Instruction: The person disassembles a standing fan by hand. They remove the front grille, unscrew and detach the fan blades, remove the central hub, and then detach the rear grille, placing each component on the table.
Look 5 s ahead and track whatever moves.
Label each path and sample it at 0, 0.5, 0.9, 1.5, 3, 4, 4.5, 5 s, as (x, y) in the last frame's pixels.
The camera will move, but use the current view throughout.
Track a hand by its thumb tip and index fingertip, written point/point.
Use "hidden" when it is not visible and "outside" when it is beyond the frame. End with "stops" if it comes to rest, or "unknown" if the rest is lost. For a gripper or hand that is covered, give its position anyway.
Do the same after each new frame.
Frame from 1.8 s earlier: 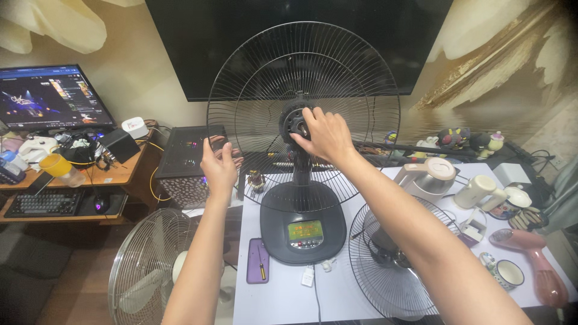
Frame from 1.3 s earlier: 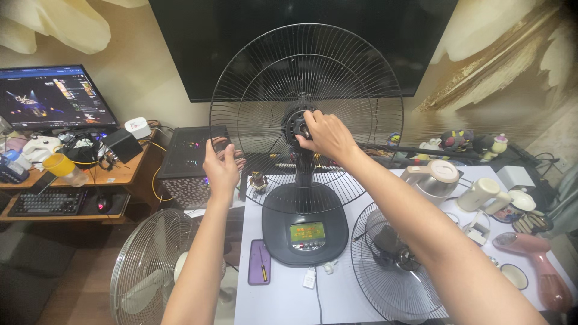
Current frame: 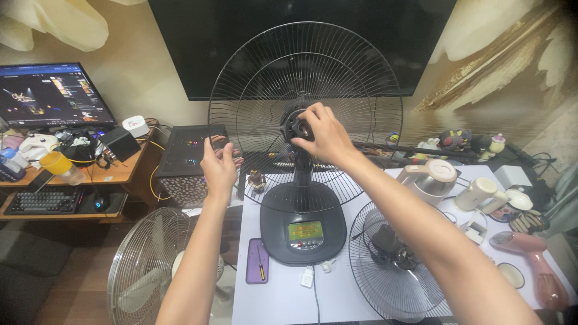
left hand: (230, 144)/(223, 137) (230, 143)/(224, 138) (231, 144)/(224, 138) (230, 144)/(225, 138) (232, 147)/(226, 141) (237, 158)/(225, 152) (241, 163)/(229, 158) (264, 150)/(247, 133)

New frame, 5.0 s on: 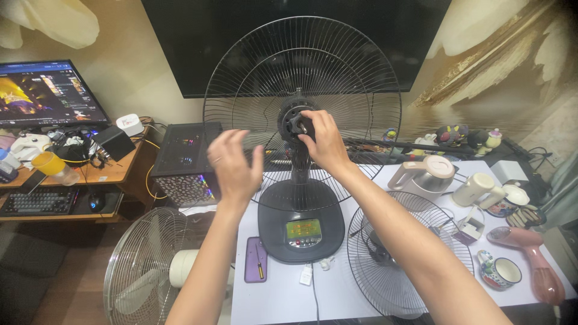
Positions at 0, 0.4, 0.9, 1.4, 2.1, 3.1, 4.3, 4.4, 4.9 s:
left hand: (259, 148)/(242, 131) (294, 140)/(289, 117) (300, 139)/(297, 108) (296, 140)/(289, 125) (298, 143)/(290, 114) (299, 147)/(288, 115) (298, 145)/(286, 116) (302, 146)/(290, 118) (302, 143)/(291, 115)
right hand: (301, 137)/(305, 113) (305, 136)/(297, 114) (306, 141)/(315, 110) (306, 146)/(308, 113) (303, 151)/(311, 115) (310, 154)/(312, 117) (308, 154)/(313, 123) (306, 155)/(312, 123) (307, 154)/(312, 115)

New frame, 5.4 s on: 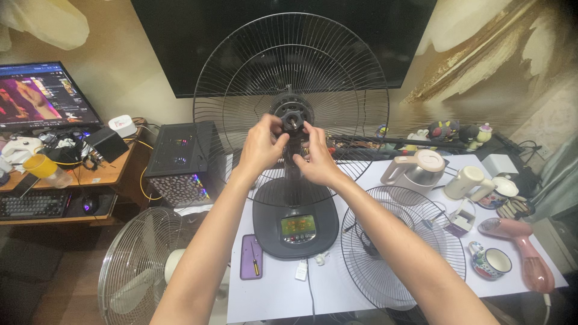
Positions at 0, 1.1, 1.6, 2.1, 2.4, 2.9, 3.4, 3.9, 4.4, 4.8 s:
left hand: (287, 137)/(279, 123) (291, 141)/(277, 119) (292, 140)/(279, 124) (285, 137)/(278, 110) (287, 137)/(280, 125) (289, 137)/(279, 120) (285, 138)/(277, 120) (287, 139)/(278, 123) (285, 135)/(278, 119) (265, 123)/(259, 108)
right hand: (295, 158)/(306, 121) (295, 152)/(303, 111) (295, 149)/(297, 109) (297, 150)/(305, 119) (299, 151)/(298, 113) (299, 150)/(302, 115) (296, 147)/(299, 114) (297, 144)/(298, 110) (291, 142)/(296, 111) (292, 135)/(297, 112)

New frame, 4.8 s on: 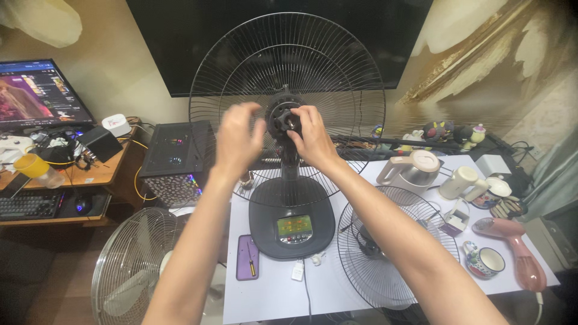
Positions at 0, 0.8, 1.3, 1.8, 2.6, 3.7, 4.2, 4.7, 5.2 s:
black plastic grille lock nut: (290, 121) (287, 120) (287, 120) (287, 120) (298, 128) (401, 221) (391, 242) (387, 236) (387, 237)
left hand: (262, 121)/(256, 106) (221, 127)/(208, 109) (224, 137)/(213, 125) (223, 140)/(213, 128) (225, 140)/(215, 129) (228, 161)/(223, 154) (246, 184)/(236, 170) (248, 189)/(239, 174) (250, 188)/(238, 174)
right hand: (289, 134)/(295, 110) (288, 134)/(284, 110) (289, 133)/(284, 110) (290, 134)/(287, 109) (292, 141)/(300, 112) (392, 221)/(409, 214) (378, 239)/(396, 235) (377, 237)/(394, 227) (377, 241)/(388, 232)

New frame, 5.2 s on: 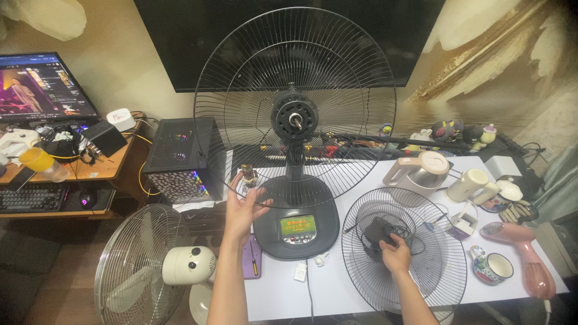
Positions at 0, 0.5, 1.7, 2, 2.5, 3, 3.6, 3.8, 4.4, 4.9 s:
black wire rear fan grille with ring hub: (295, 109) (295, 110) (294, 106) (294, 108) (305, 119) (349, 157) (394, 206) (403, 220) (404, 236) (400, 234)
left hand: (252, 189)/(241, 174) (252, 190)/(240, 174) (248, 189)/(231, 169) (248, 193)/(230, 169) (247, 209)/(230, 180) (263, 226)/(252, 191) (306, 247)/(302, 216) (288, 241)/(288, 222) (291, 263)/(289, 255) (275, 251)/(275, 243)
right hand: (380, 242)/(392, 234) (393, 184)/(384, 177) (365, 172)/(374, 151) (366, 175)/(375, 154) (378, 195)/(387, 171) (423, 217)/(409, 205) (456, 271)/(440, 262) (463, 286)/(448, 276) (460, 302)/(445, 292) (452, 288)/(436, 282)

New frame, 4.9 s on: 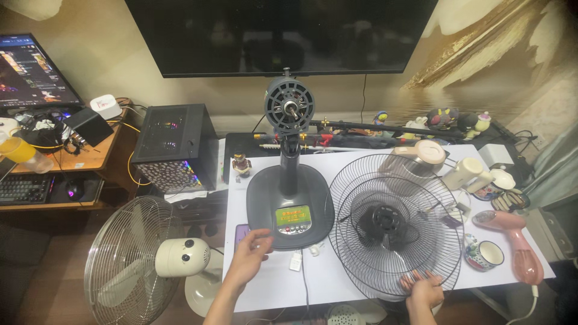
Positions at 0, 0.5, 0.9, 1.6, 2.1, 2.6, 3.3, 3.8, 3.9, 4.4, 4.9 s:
black wire rear fan grille with ring hub: (394, 222) (392, 224) (391, 223) (384, 218) (378, 217) stops
black wire front fan grille: (396, 237) (396, 237) (396, 237) (396, 237) (396, 237) (398, 244) (386, 236) (382, 232) (383, 232) stops
left hand: (269, 240)/(269, 232) (255, 240)/(256, 231) (259, 238)/(260, 230) (262, 238)/(262, 230) (262, 240)/(262, 232) (264, 239)/(263, 232) (265, 237)/(264, 230) (260, 239)/(260, 232) stops
right hand: (442, 273)/(427, 267) (442, 274)/(426, 270) (436, 273)/(423, 270) (404, 265)/(416, 271) (450, 284)/(467, 309) (428, 285)/(415, 307) (381, 274)/(386, 303) (390, 281)/(377, 294) (395, 282)/(376, 294) (408, 292)/(382, 303) (442, 284)/(436, 295)

